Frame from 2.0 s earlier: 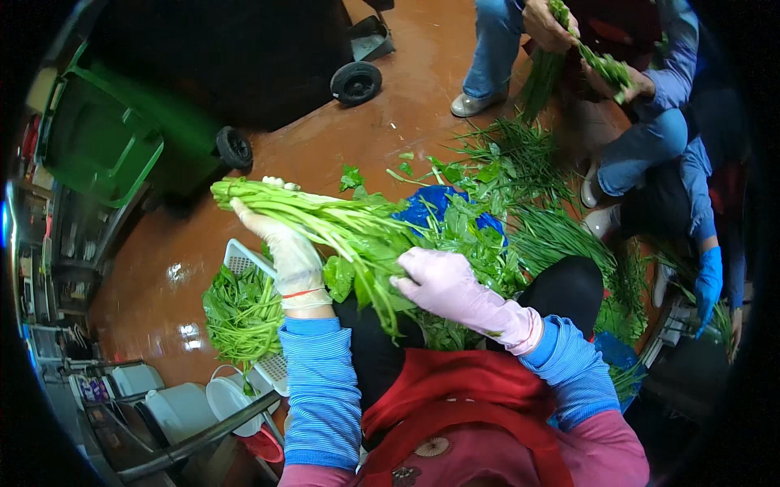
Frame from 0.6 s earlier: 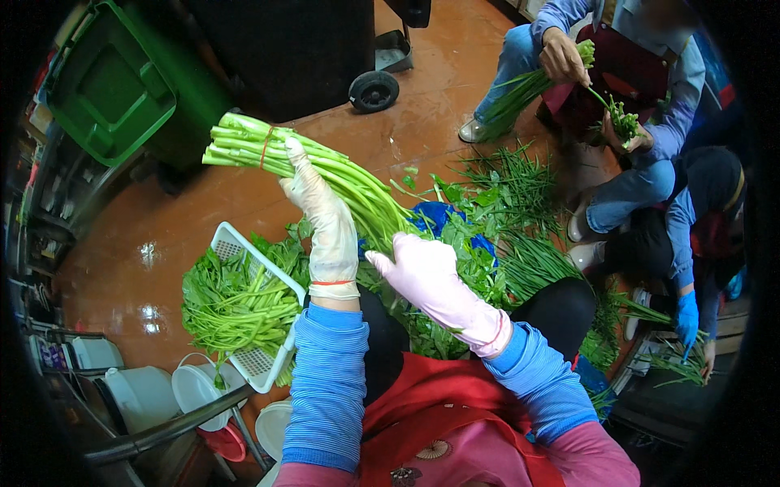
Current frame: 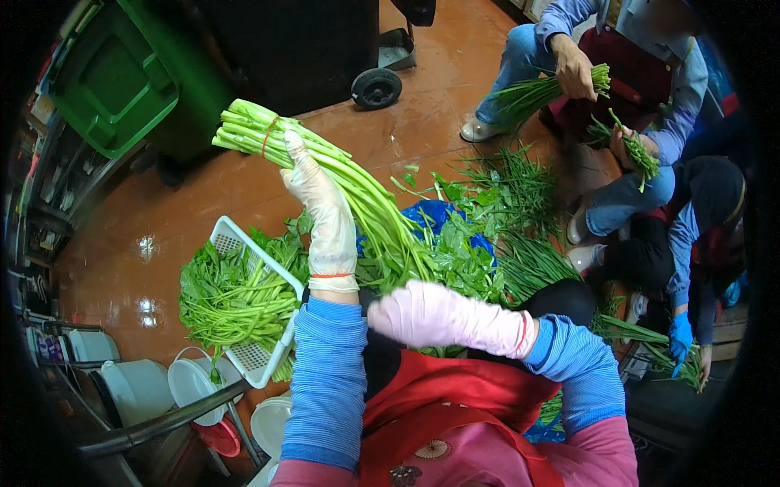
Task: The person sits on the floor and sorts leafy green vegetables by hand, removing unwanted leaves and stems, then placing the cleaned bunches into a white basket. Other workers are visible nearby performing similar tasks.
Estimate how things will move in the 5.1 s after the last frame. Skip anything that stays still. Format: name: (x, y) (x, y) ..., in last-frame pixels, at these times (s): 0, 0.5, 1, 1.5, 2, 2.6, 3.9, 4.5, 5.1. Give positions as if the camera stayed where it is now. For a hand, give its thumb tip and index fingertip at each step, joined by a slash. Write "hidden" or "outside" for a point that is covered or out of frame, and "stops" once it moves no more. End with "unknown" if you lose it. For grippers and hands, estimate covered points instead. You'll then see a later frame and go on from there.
rubber-banded bunch of leafy green stalks: (346, 180) (363, 198) (375, 209) (410, 202) (411, 182) (427, 189) (419, 174) (410, 171) (424, 163)
left hand: (289, 136)/(309, 139) (278, 143)/(304, 145) (301, 143)/(347, 125) (362, 142)/(378, 149) (373, 157)/(387, 138) (402, 160)/(406, 157) (395, 171)/(391, 140) (407, 175)/(400, 153) (433, 190)/(429, 166)
right hand: (390, 318)/(392, 313) (475, 267)/(483, 235) (423, 237)/(421, 216) (459, 223)/(462, 202) (473, 208)/(478, 178) (468, 210)/(470, 188) (483, 197)/(482, 183) (466, 198)/(490, 159) (479, 199)/(479, 185)

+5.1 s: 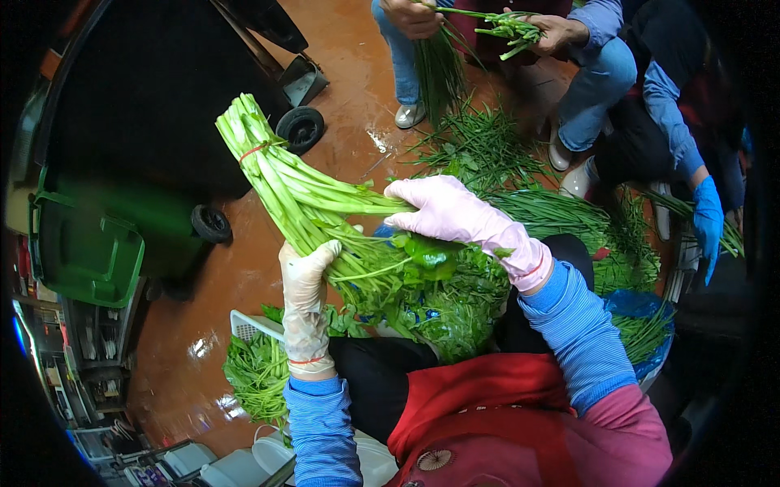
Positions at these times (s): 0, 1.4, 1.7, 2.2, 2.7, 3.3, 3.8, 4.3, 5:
rubber-banded bunch of leafy green stalks: (319, 219) (334, 232) (336, 234) (329, 232) (322, 225) (337, 221) (349, 224) (352, 222) (354, 237)
left hand: (336, 242)/(330, 214) (293, 219)/(311, 202) (308, 216)/(313, 205) (306, 217)/(307, 209) (298, 227)/(298, 210) (354, 235)/(350, 211) (350, 232)/(354, 215) (369, 236)/(367, 216) (342, 226)/(350, 212)
right hand: (392, 220)/(392, 201) (381, 237)/(382, 227) (378, 231)/(383, 225) (385, 235)/(386, 225) (400, 225)/(395, 225) (367, 225)/(353, 212) (384, 205)/(376, 191) (368, 222)/(360, 205) (378, 232)/(372, 215)

